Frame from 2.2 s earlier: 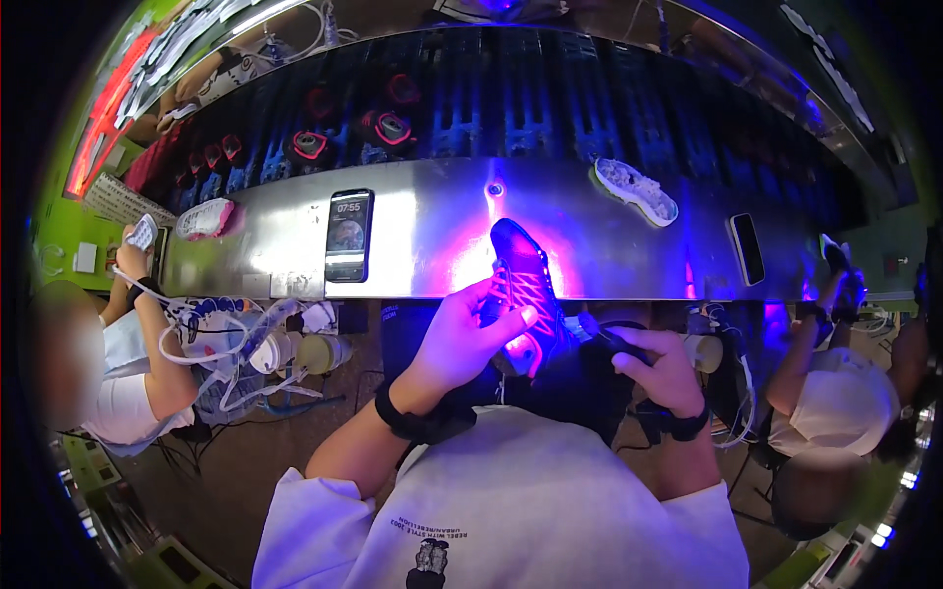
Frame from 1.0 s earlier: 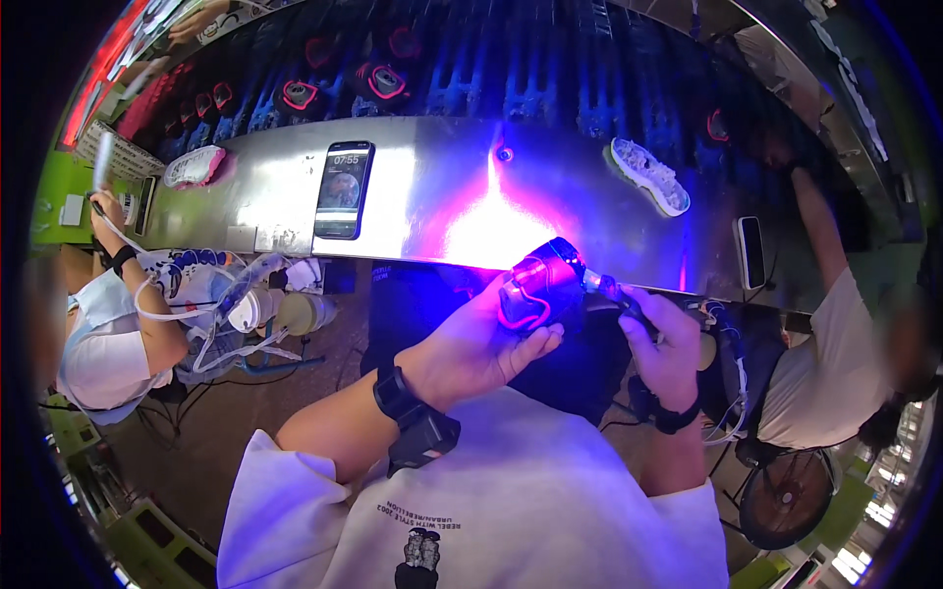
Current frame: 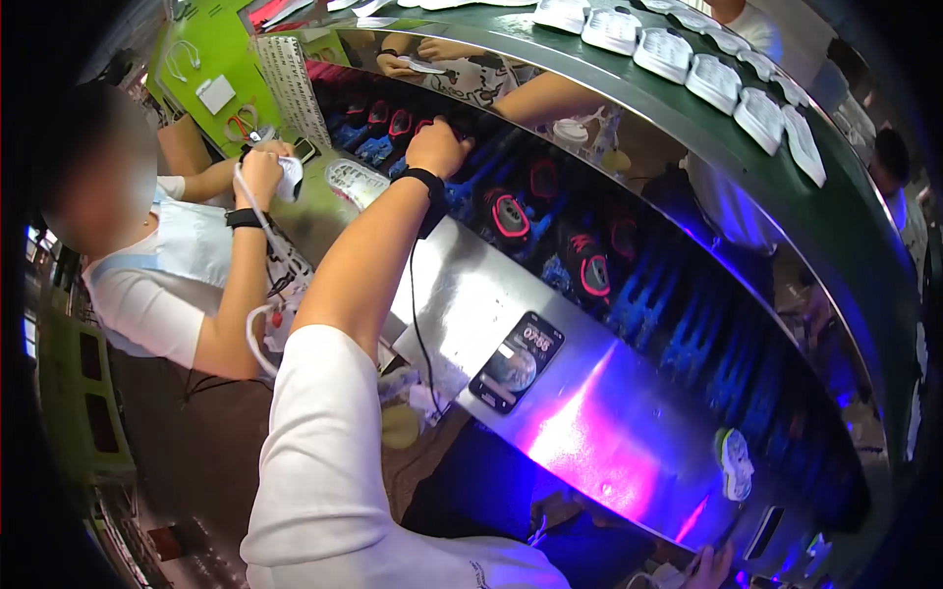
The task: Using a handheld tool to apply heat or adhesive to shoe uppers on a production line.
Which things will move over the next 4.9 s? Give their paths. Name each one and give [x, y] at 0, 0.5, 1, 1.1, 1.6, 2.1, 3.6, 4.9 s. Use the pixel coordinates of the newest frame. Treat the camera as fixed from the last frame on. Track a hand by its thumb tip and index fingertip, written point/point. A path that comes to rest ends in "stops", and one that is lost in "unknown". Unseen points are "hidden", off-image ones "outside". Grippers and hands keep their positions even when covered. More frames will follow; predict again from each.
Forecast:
handheld adhesive brush: [708, 541] [728, 517] [724, 520] [728, 525] [732, 541] [701, 537] [662, 576] [669, 567]
black shoe upper with pink laces: [446, 133] [490, 172] stops
black shoe upper with pink laces: [505, 212] [505, 212] [503, 168] [511, 179] [564, 266] [635, 404] [630, 535] [623, 539]
left hand: [469, 141]/[441, 130] [501, 162]/[488, 156] [509, 166]/[496, 153] [505, 160]/[494, 150] [540, 160]/[528, 162] [643, 462]/[642, 419] [623, 550]/[662, 553] [602, 579]/[644, 540]
right hand: [709, 547]/[711, 546] [705, 537]/[710, 531] [705, 539]/[709, 534] [706, 546]/[712, 540] [707, 560]/[716, 554] [686, 551]/[704, 532] outside/[663, 568] [658, 584]/[672, 559]

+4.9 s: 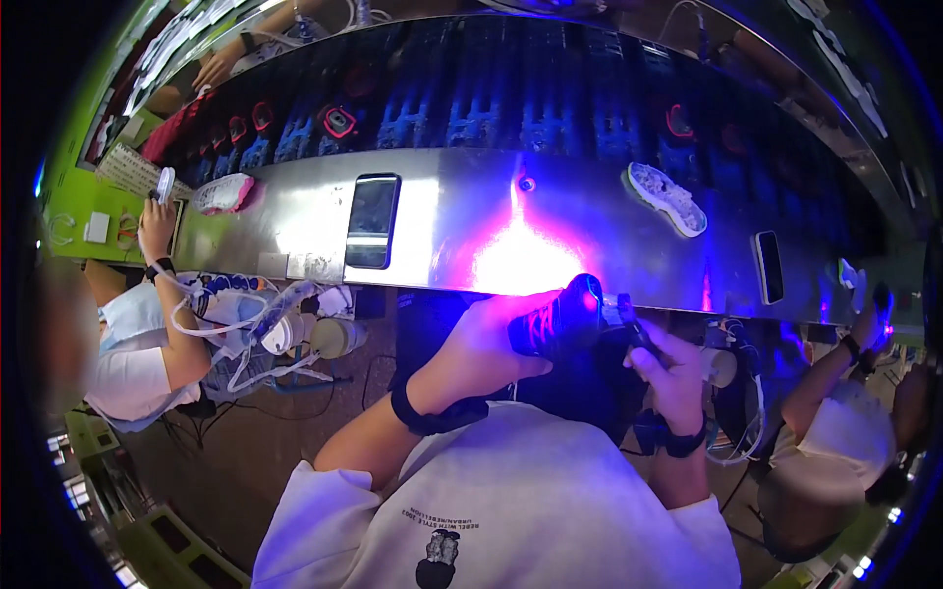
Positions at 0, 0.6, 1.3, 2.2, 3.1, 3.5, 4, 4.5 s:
handheld adhesive brush: [634, 324] [628, 322] [638, 348] [639, 303] [615, 320] [648, 268] hidden hidden
black shoe upper with pink laces: [560, 318] [551, 322] [555, 299] [553, 302] [436, 171] [215, 126] [238, 115] [259, 118]
black shoe upper with pink laces: [337, 121] [337, 121] [337, 121] [337, 121] [337, 121] [337, 121] [337, 121] [244, 111]
left hand: [548, 369]/[560, 299] [559, 370]/[569, 325] [567, 328]/[563, 298] [525, 279]/[557, 297] [476, 187]/[464, 145] [252, 119]/[232, 124] [271, 115]/[254, 118] [296, 118]/[282, 115]
right hand: [633, 351]/[633, 314] [628, 348]/[623, 311] [644, 372]/[638, 340] [654, 329]/[652, 292] [613, 337]/[617, 300] [643, 295]/[646, 286] [683, 307]/[694, 290] [672, 282]/[677, 276]

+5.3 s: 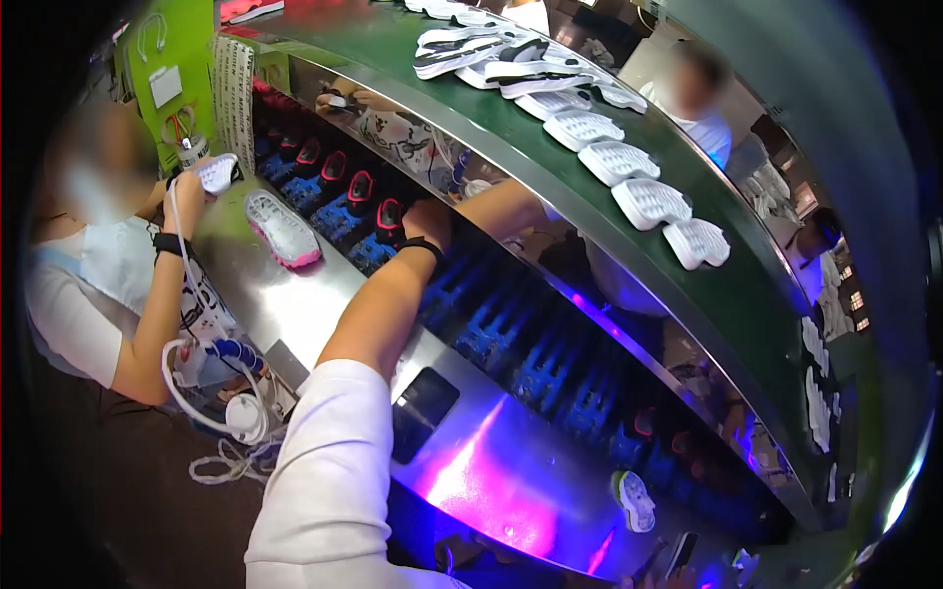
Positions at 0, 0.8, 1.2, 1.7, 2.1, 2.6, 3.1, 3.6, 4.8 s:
handheld adhesive brush: hidden [608, 588] outside outside outside outside outside [590, 579] outside
black shoe upper with pink laces: hidden outside outside [550, 585] [547, 581] [539, 575] [539, 570] [535, 573] [545, 564]
left hand: [438, 209]/[435, 214] outside outside outside outside/[570, 587] [520, 572]/[561, 558] [518, 587]/[547, 560] outside/[546, 570] [553, 585]/[547, 551]
right hand: [628, 577]/[648, 564] outside/[615, 582] outside outside outside outside outside/[591, 586] outside/[592, 573] outside

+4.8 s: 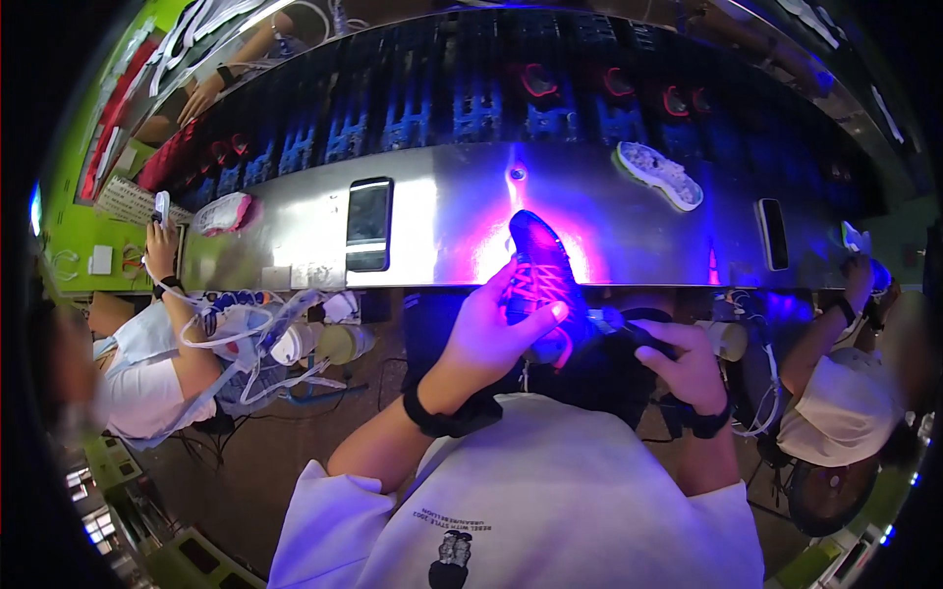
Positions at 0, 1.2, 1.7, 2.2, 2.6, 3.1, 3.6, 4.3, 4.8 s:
handheld adhesive brush: [631, 330] [630, 288] [643, 253] [687, 253] [693, 242] [699, 229] [661, 210] [643, 225] [652, 249]
black shoe upper with pink laces: [541, 286] [552, 293] [561, 266] [272, 124] [246, 132] [239, 146] hidden hidden hidden
black shoe upper with pink laces: [617, 82] [617, 82] [617, 82] [617, 82] [617, 82] [617, 82] [617, 82] [625, 75] [547, 234]
left hand: [559, 309]/[542, 270] [523, 277]/[566, 298] [539, 221]/[567, 225] [291, 114]/[277, 120] [248, 129]/[243, 135] [277, 118]/[268, 117] [456, 99]/[445, 80] [535, 120]/[525, 73] [490, 242]/[469, 190]
right hand: [638, 352]/[631, 322] [643, 316]/[640, 276] [634, 290]/[630, 251] [678, 282]/[686, 259] [692, 277]/[694, 277] [688, 255]/[696, 236] [654, 239]/[661, 216] [632, 246]/[645, 222] [644, 275]/[659, 248]

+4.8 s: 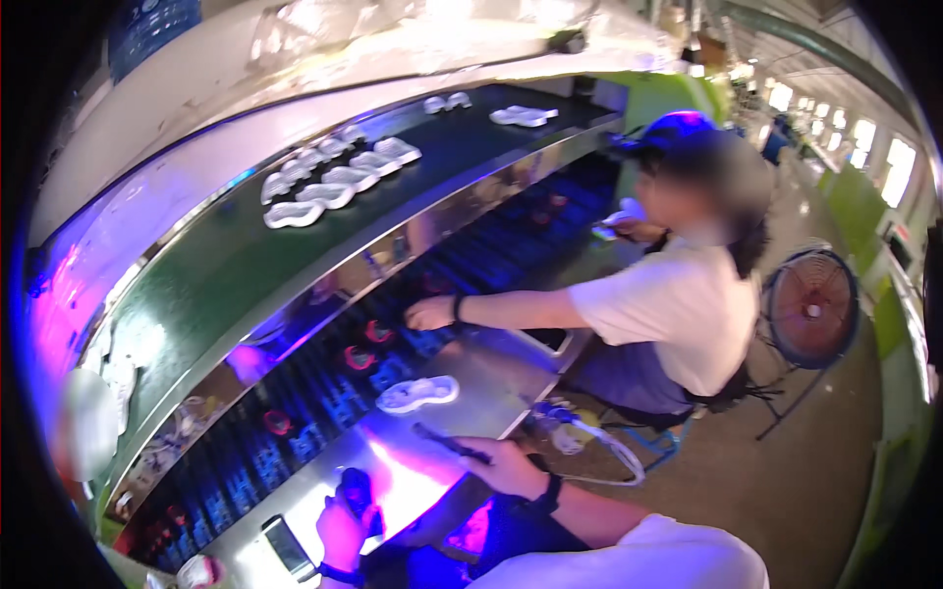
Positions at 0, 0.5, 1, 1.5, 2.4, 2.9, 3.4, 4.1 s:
handheld adhesive brush: [451, 443] [439, 488] [433, 503] [456, 510] [471, 509] [462, 500] [443, 494] [463, 503]
black shoe upper with pink laces: [355, 498] [380, 531] [405, 555] [398, 542] [396, 536] [404, 539] [406, 535] [398, 533]
left hand: [375, 513]/[338, 490] [394, 541]/[370, 520] [408, 567]/[408, 554] [406, 557]/[406, 544] [398, 551]/[380, 520] [426, 563]/[398, 528] [437, 559]/[413, 523] [415, 545]/[415, 532]
right hand: [461, 461]/[455, 439] [451, 500]/[437, 478] [452, 513]/[433, 493] [475, 524]/[458, 508] [484, 522]/[470, 506] [475, 515]/[460, 498] [458, 504]/[441, 488] [475, 517]/[459, 502]

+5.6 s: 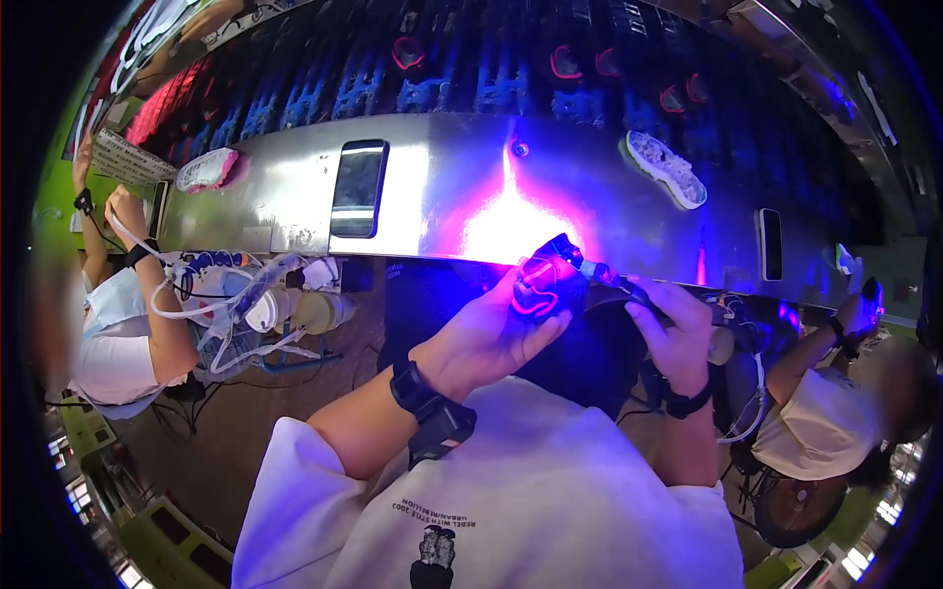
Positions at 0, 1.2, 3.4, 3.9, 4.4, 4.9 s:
handheld adhesive brush: [625, 286] [710, 272] [671, 298] [661, 341] [655, 320] [648, 331]
black shoe upper with pink laces: [548, 280] [462, 63] [494, 43] stops
black shoe upper with pink laces: [607, 62] [607, 62] [645, 338] [642, 324] [629, 283] [608, 286]
left hand: [528, 264]/[562, 279] [471, 45]/[458, 46] [586, 331]/[624, 312] [587, 332]/[624, 319] [574, 295]/[611, 271] [559, 288]/[594, 253]
right hand: [630, 312]/[634, 277] [701, 297]/[708, 281] [669, 327]/[677, 288] [664, 358]/[666, 323] [658, 343]/[655, 313] [643, 356]/[639, 326]

